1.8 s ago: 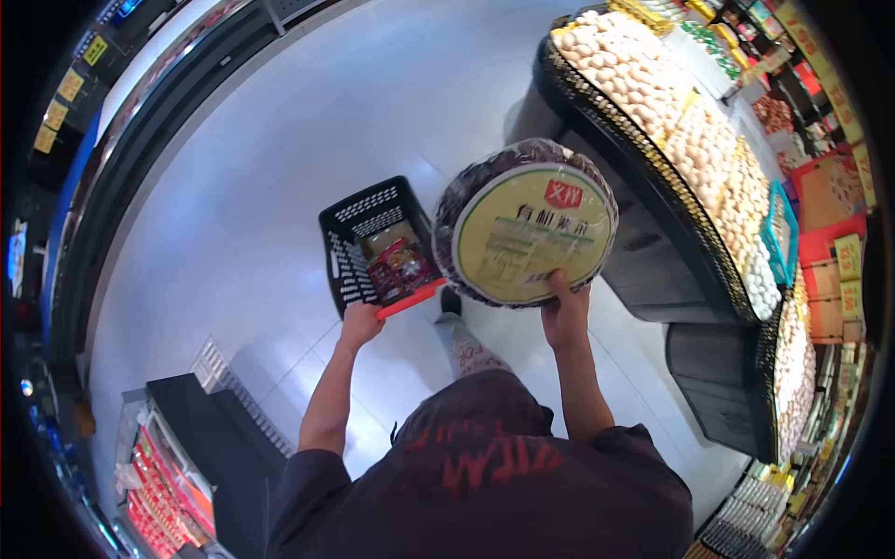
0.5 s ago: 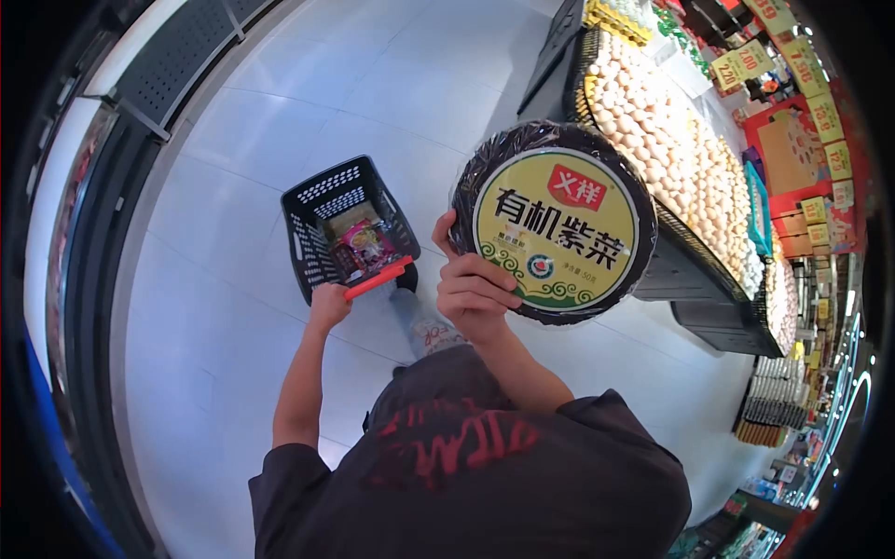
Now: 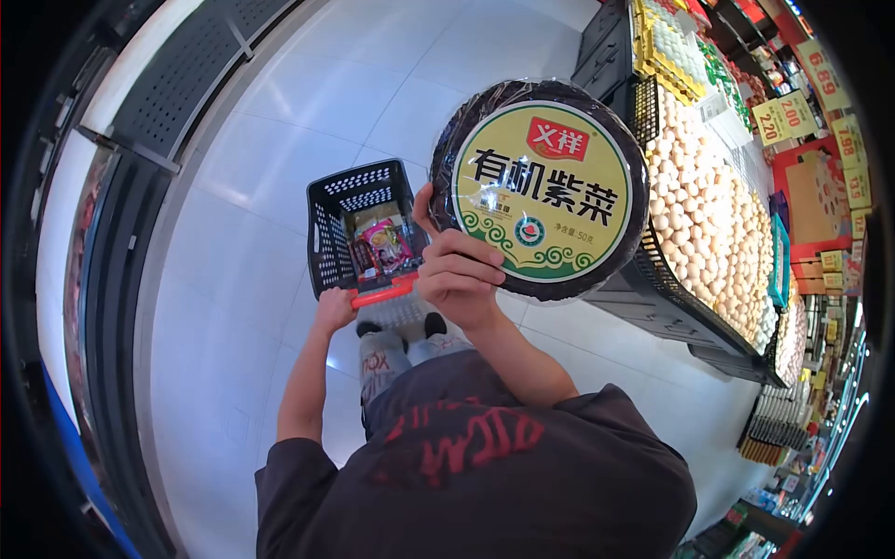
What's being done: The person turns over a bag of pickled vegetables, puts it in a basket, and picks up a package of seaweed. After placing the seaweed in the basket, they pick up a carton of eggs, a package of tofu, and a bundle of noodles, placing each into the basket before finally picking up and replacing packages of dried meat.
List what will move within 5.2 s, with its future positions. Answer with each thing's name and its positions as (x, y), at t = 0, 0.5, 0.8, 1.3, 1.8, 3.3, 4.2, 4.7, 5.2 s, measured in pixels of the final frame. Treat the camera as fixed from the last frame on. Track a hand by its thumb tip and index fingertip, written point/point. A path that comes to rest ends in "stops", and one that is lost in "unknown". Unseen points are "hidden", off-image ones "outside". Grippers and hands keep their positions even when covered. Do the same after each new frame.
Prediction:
black shopping basket with red handle: (366, 233) (369, 163) (377, 136) (389, 104) (417, 66) (463, 15) outside outside outside
round seaweed package with yellow label: (540, 190) (370, 2) outside outside outside outside outside outside outside
left hand: (355, 305)/(352, 304) (316, 174)/(315, 175) (328, 124)/(327, 125) (354, 66)/(352, 67) (386, 12)/(384, 14) outside outside outside outside
right hand: (470, 218)/(432, 186) (332, 30)/(319, 18) (359, 1)/outside outside outside outside outside outside outside

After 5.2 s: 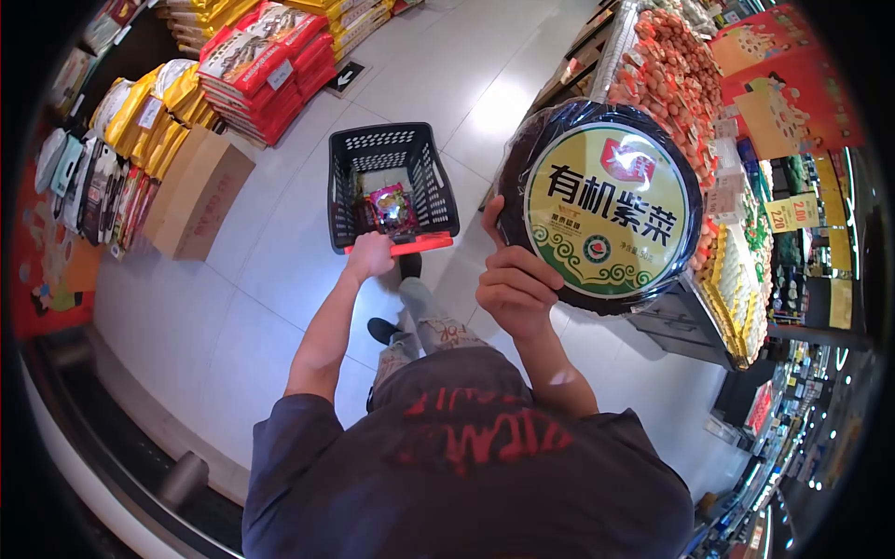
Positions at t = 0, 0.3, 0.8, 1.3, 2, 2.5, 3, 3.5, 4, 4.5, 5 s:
black shopping basket with red handle: (392, 189) (387, 167) (399, 132) (426, 97) (447, 60) (486, 11) (503, 0) (503, 0) outside outside outside
round seaweed package with yellow label: (600, 207) (553, 86) outside outside outside outside outside outside outside outside outside
left hand: (387, 257)/(387, 255) (372, 208)/(372, 210) (377, 129)/(378, 129) (402, 62)/(402, 64) (441, 10)/(441, 12) outside outside outside outside outside outside
right hand: (538, 227)/(499, 197) (493, 109)/(458, 79) outside outside outside outside outside outside outside outside outside

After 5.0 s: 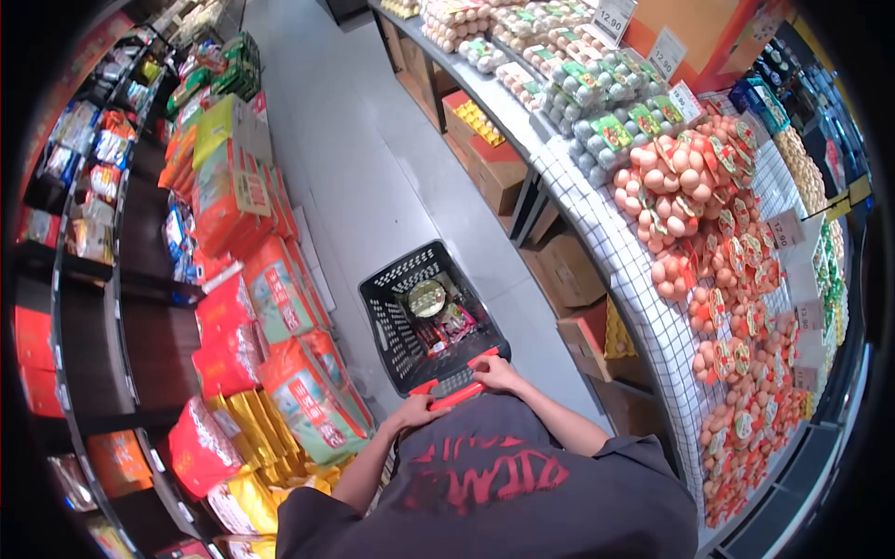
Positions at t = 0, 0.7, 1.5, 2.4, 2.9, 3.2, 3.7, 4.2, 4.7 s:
black shopping basket with red handle: (432, 317) (365, 204) (352, 121) (333, 88) (342, 84) (345, 84) (262, 20) stops
clear egg carton with green label: (481, 55) (481, 55) (481, 55) (483, 54) (481, 50) (467, 51) (346, 14) (290, 6) (277, 9)
left hand: (449, 410)/(437, 408) (361, 248)/(360, 244) (323, 143)/(322, 145) (314, 112)/(315, 113) (316, 108)/(317, 111) (318, 111)/(317, 113) (310, 22)/(331, 23) (283, 17)/(290, 20) (272, 16)/(273, 19)
right hand: (473, 375)/(474, 366) (430, 207)/(434, 204) (503, 51)/(506, 58) (489, 53)/(485, 65) (486, 46)/(484, 60) (469, 49)/(475, 63) (355, 12)/(359, 19) outside/(313, 0) (289, 8)/(299, 8)

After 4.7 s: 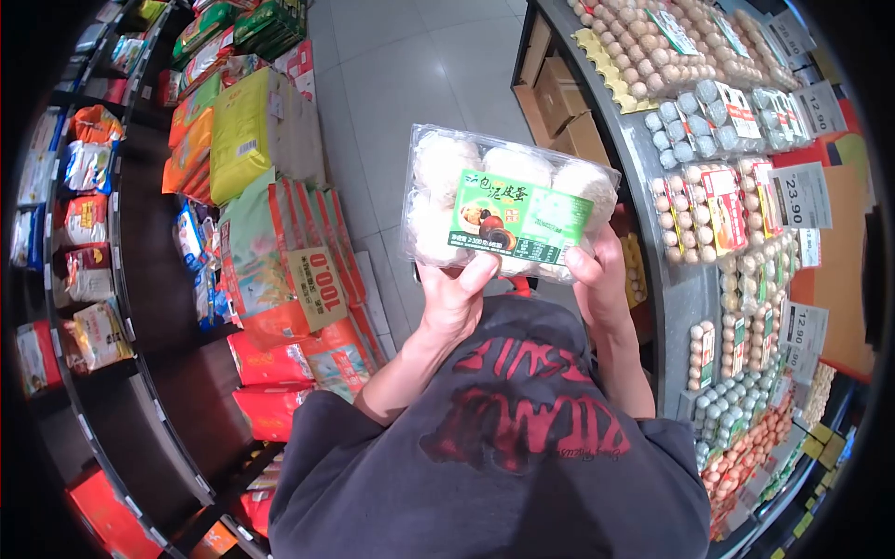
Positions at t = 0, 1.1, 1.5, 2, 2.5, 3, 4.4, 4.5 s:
clear egg carton with green label: (510, 204) (549, 253) (559, 242) (479, 215) (478, 225) (448, 221) (447, 219) (460, 221)
left hand: (495, 257)/(464, 196) (532, 294)/(529, 287) (563, 294)/(585, 281) (482, 283)/(463, 214) (457, 270)/(461, 216) (431, 263)/(439, 221) (413, 244)/(434, 221) (417, 242)/(438, 217)
right hand: (564, 254)/(560, 197) (585, 239)/(531, 219) (582, 239)/(534, 220) (565, 228)/(532, 202) (531, 243)/(526, 208) (494, 243)/(498, 213) (463, 235)/(486, 214) (475, 239)/(500, 220)

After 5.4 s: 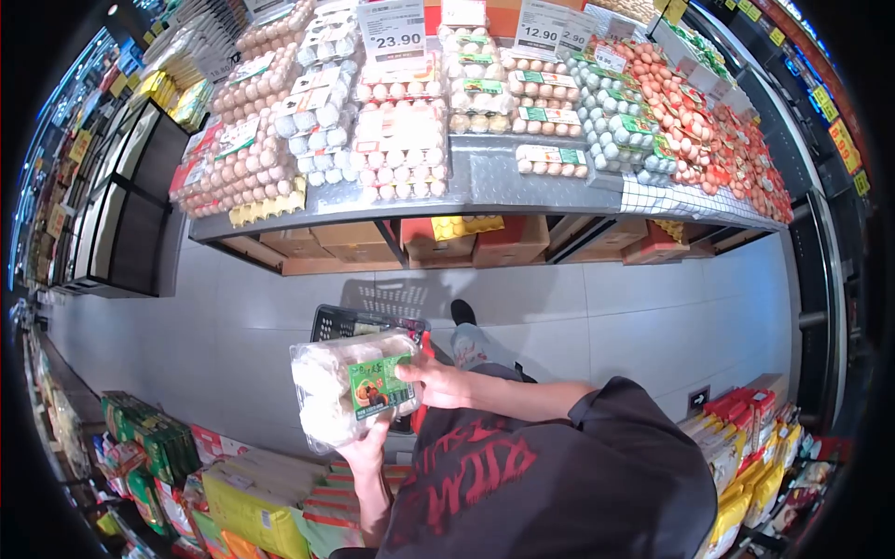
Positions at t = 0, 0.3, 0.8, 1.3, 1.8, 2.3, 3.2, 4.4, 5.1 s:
black shopping basket with red handle: (364, 335) (364, 335) (358, 337) (365, 341) (373, 339) (377, 332) (371, 296) stops
clear egg carton with green label: (358, 387) (392, 349) (425, 268) (445, 243) (475, 210) (480, 207) (396, 242) (380, 239) (382, 221)
left hand: (382, 419)/(327, 386) (411, 415)/(347, 374) (444, 399)/(425, 396) (433, 398)/(420, 401) (432, 408)/(425, 416) (436, 383)/(427, 379) (409, 258)/(377, 253) (391, 304)/(355, 276) (376, 260)/(345, 257)
right hand: (399, 371)/(370, 355) (431, 325)/(397, 330) (455, 236)/(425, 254) (461, 216)/(438, 230) (493, 192)/(467, 202) (503, 187)/(478, 195) (423, 232)/(416, 217) (427, 246)/(418, 182) (438, 230)/(415, 178)

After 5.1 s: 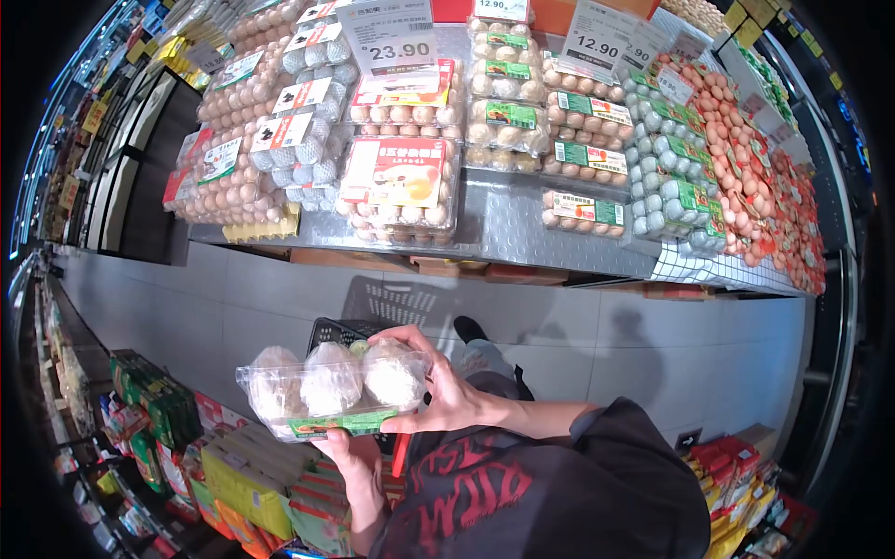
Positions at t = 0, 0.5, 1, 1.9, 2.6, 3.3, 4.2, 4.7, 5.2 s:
clear egg carton with green label: (336, 389) (353, 382) (383, 372) (427, 358) (363, 421) (291, 499) outside outside (298, 483)
left hand: (328, 435)/(306, 392) (346, 430)/(311, 385) (369, 420)/(334, 371) (409, 411)/(371, 353) (363, 464)/(312, 411) (320, 525)/(288, 494) outside outside/(271, 557) (310, 518)/(273, 499)
right hand: (387, 433)/(374, 339) (403, 415)/(397, 332) (444, 409)/(438, 332) (486, 405)/(489, 323) (424, 458)/(405, 368) (334, 524)/(285, 468) (277, 557)/(261, 526) (283, 553)/(261, 518) (336, 498)/(326, 449)

